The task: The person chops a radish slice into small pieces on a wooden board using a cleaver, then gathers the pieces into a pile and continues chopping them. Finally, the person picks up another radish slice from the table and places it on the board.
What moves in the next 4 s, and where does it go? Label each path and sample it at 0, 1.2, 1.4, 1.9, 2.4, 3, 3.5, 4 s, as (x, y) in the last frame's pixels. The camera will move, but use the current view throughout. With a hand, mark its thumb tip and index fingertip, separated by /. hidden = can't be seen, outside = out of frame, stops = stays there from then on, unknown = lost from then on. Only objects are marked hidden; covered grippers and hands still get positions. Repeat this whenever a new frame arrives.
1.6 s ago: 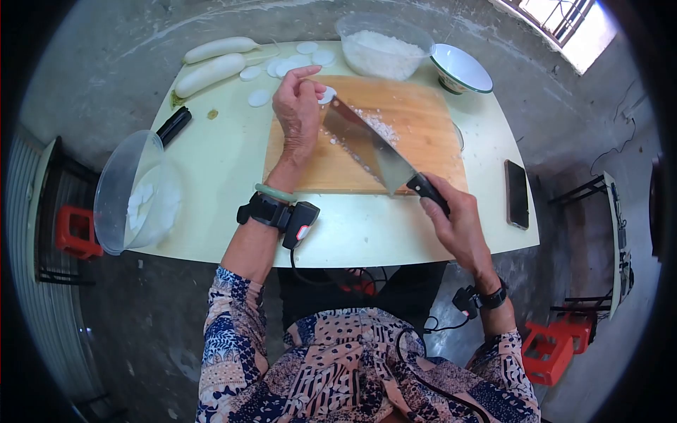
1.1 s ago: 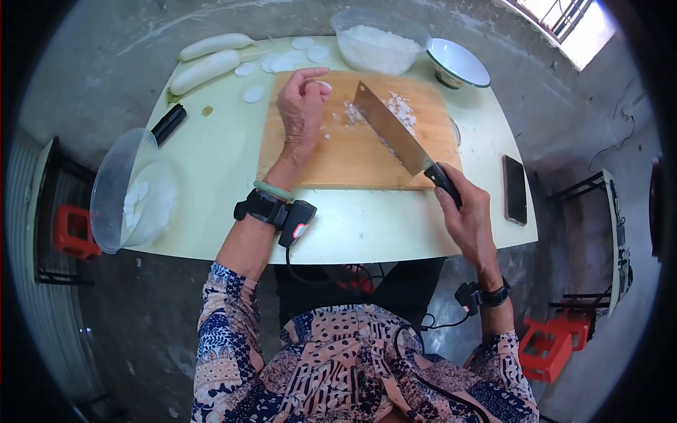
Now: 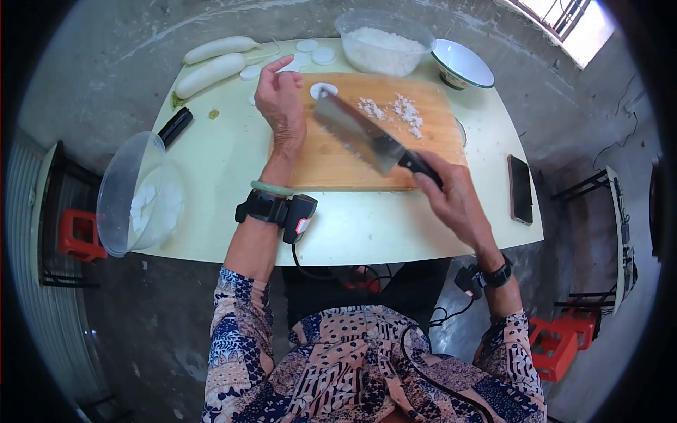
cleaver with black handle: (370, 141) (455, 105) (437, 111) (426, 111) (424, 105) (412, 109) (408, 112) (409, 116)
left hand: (284, 74)/(287, 57) (327, 91)/(339, 82) (331, 93)/(345, 84) (335, 94)/(348, 86) (337, 94)/(351, 87) (338, 93)/(352, 88) (343, 96)/(357, 94) (352, 102)/(365, 99)
right hand: (419, 177)/(413, 159) (485, 156)/(486, 139) (468, 153)/(466, 135) (463, 154)/(462, 129) (460, 151)/(461, 129) (449, 157)/(446, 134) (446, 158)/(444, 134) (447, 164)/(446, 140)

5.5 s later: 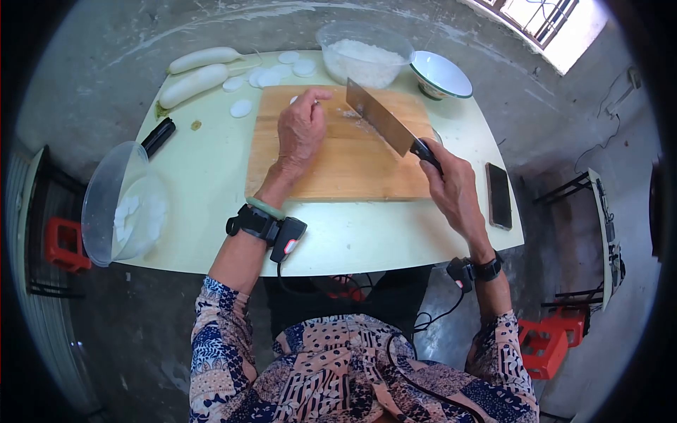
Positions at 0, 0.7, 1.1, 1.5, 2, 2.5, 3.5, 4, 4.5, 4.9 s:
cleaver with black handle: (387, 124) (421, 115) (399, 128) (394, 119) (389, 126) (423, 141) (387, 124) (384, 118) (380, 129) (379, 130)
left hand: (314, 104)/(325, 93) (317, 105)/(329, 96) (316, 106)/(328, 96) (317, 105)/(329, 97) (318, 106)/(331, 99) (324, 111)/(335, 106) (328, 111)/(338, 108) (328, 115)/(337, 110) (330, 119)/(341, 115) (331, 121)/(342, 117)
right hand: (425, 165)/(421, 143) (453, 159)/(455, 139) (435, 177)/(436, 152) (426, 173)/(426, 147) (426, 179)/(423, 154) (449, 189)/(452, 167) (430, 172)/(429, 142) (422, 170)/(422, 141) (419, 174)/(416, 146) (416, 176)/(414, 149)

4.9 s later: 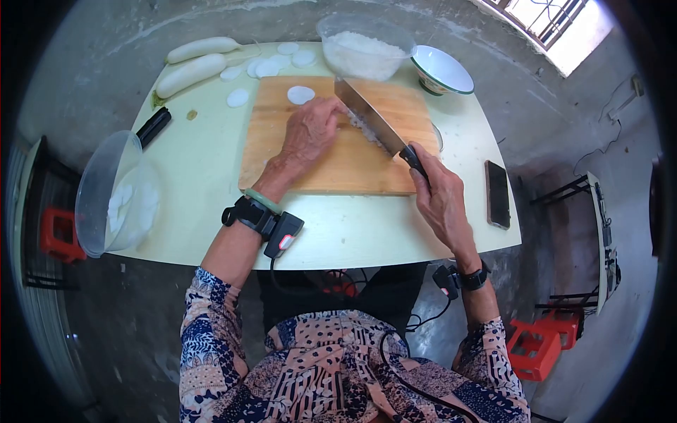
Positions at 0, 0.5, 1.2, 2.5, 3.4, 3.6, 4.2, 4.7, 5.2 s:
cleaver with black handle: (378, 124) (383, 119) (379, 112) (389, 122) (418, 176) (395, 162) (390, 146) (424, 41) (449, 100)
pile of chopped radish: (363, 128) (363, 128) (363, 128) (373, 129) (378, 149) (376, 152) (397, 73) (411, 13) hidden
left hand: (329, 113)/(340, 110) (325, 107)/(336, 100) (297, 87)/(307, 71) (344, 114)/(358, 95) (364, 121)/(360, 103) (373, 127)/(366, 105) (385, 118)/(372, 95) (440, 41)/(429, 31) (384, 32)/(388, 27)
right hand: (414, 172)/(414, 144) (422, 166)/(419, 142) (419, 165)/(417, 137) (423, 171)/(424, 144) (426, 226)/(428, 201) (405, 213)/(406, 189) (396, 185)/(386, 165) (440, 69)/(433, 65) (474, 145)/(469, 127)

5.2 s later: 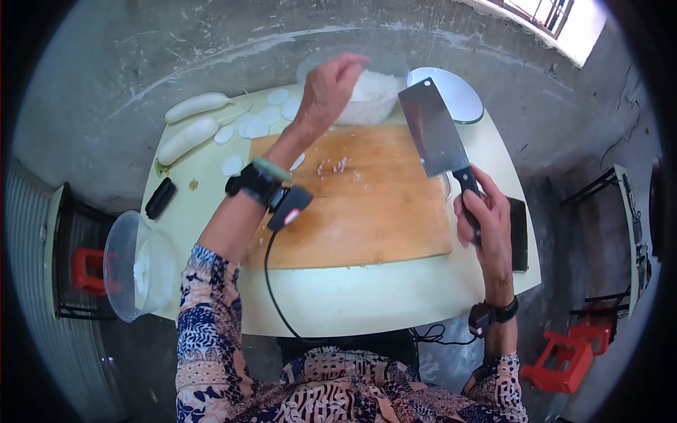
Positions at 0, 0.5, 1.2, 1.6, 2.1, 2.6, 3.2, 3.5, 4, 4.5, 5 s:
cleaver with black handle: (437, 140) (426, 202) (423, 207) (420, 206) (421, 209) (419, 204) (378, 201) (329, 201) (322, 200) (316, 196) (310, 200)
round white radish slice: (297, 162) (297, 162) (297, 162) (297, 162) (281, 177) (307, 180) (338, 222) stops
left hand: (356, 71)/(361, 63) (345, 133)/(347, 127) (332, 147)/(334, 132) (303, 209)/(311, 188) (281, 190)/(275, 170) (291, 175)/(291, 164) (316, 217)/(316, 210) (330, 230)/(325, 224) (328, 226)/(322, 224) (327, 227)/(320, 224) (320, 227)/(315, 223)
right hand: (467, 192)/(464, 166) (448, 254)/(447, 227) (442, 259)/(443, 232) (440, 262)/(442, 233) (441, 265)/(443, 234) (439, 266)/(443, 236) (420, 242)/(414, 217) (381, 242)/(354, 201) (372, 233)/(343, 198) (367, 236)/(335, 200) (361, 240)/(332, 202)

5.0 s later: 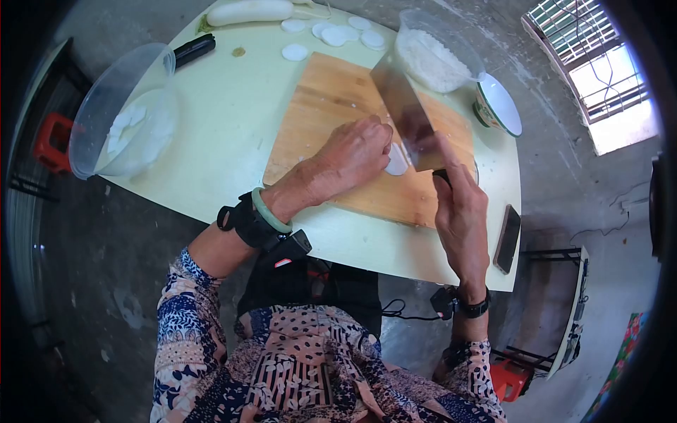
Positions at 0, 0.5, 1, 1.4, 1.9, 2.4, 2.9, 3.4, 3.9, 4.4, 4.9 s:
cleaver with black handle: (410, 121) (410, 121) (407, 119) (398, 122) (394, 121) (394, 119) (444, 131) (457, 165) (458, 167) (454, 166) (433, 119)
round white radish slice: (396, 160) (394, 159) (393, 158) (391, 161) (390, 160) (388, 160) (397, 159) (402, 163) (408, 162) (409, 151) (405, 155)
left hand: (382, 155)/(378, 149) (377, 156)/(370, 147) (375, 155)/(368, 148) (376, 151)/(369, 148) (371, 148)/(364, 145) (361, 145)/(354, 143) (378, 165)/(393, 141) (386, 167)/(413, 155) (397, 174)/(409, 161) (406, 156)/(409, 149) (395, 148)/(394, 145)
right hand: (438, 182)/(439, 133) (442, 186)/(441, 136) (437, 186)/(440, 134) (429, 185)/(430, 132) (423, 187)/(423, 135) (426, 185)/(425, 133) (459, 188)/(471, 148) (458, 219)/(473, 188) (456, 220)/(472, 190) (457, 222)/(473, 186) (450, 185)/(459, 135)

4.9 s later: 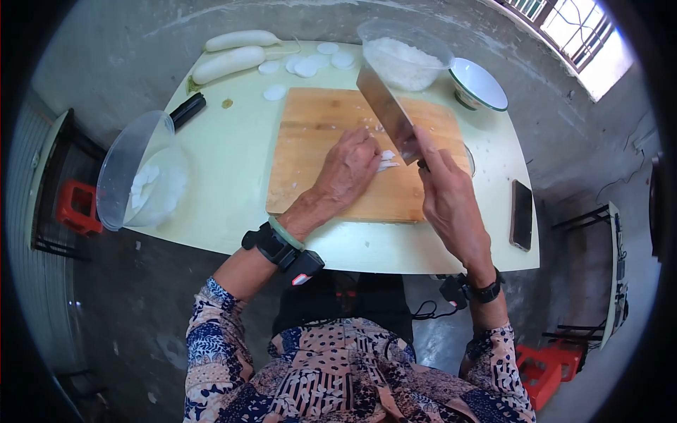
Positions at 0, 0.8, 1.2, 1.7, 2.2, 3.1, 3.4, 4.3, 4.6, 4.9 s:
cleaver with black handle: (392, 121) (383, 130) (380, 128) (375, 132) (372, 133) (371, 125) (362, 132) (356, 125) (355, 137) (355, 142)
round white radish slice: (386, 160) (380, 162) (375, 163) (375, 164) (372, 165) (365, 161) (366, 163) (358, 167) stops
left hand: (374, 156)/(372, 153) (372, 158)/(369, 152) (370, 157)/(369, 152) (370, 154)/(366, 149) (369, 154)/(365, 151) (361, 159)/(355, 152) (361, 157)/(354, 153) (347, 142)/(343, 142) (321, 99)/(314, 98) (324, 99)/(317, 99)
right hand: (427, 176)/(420, 127) (420, 180)/(411, 133) (418, 180)/(407, 133) (413, 184)/(401, 138) (411, 181)/(397, 138) (411, 181)/(396, 134) (404, 184)/(388, 142) (400, 178)/(382, 131) (393, 183)/(377, 137) (391, 184)/(373, 142)

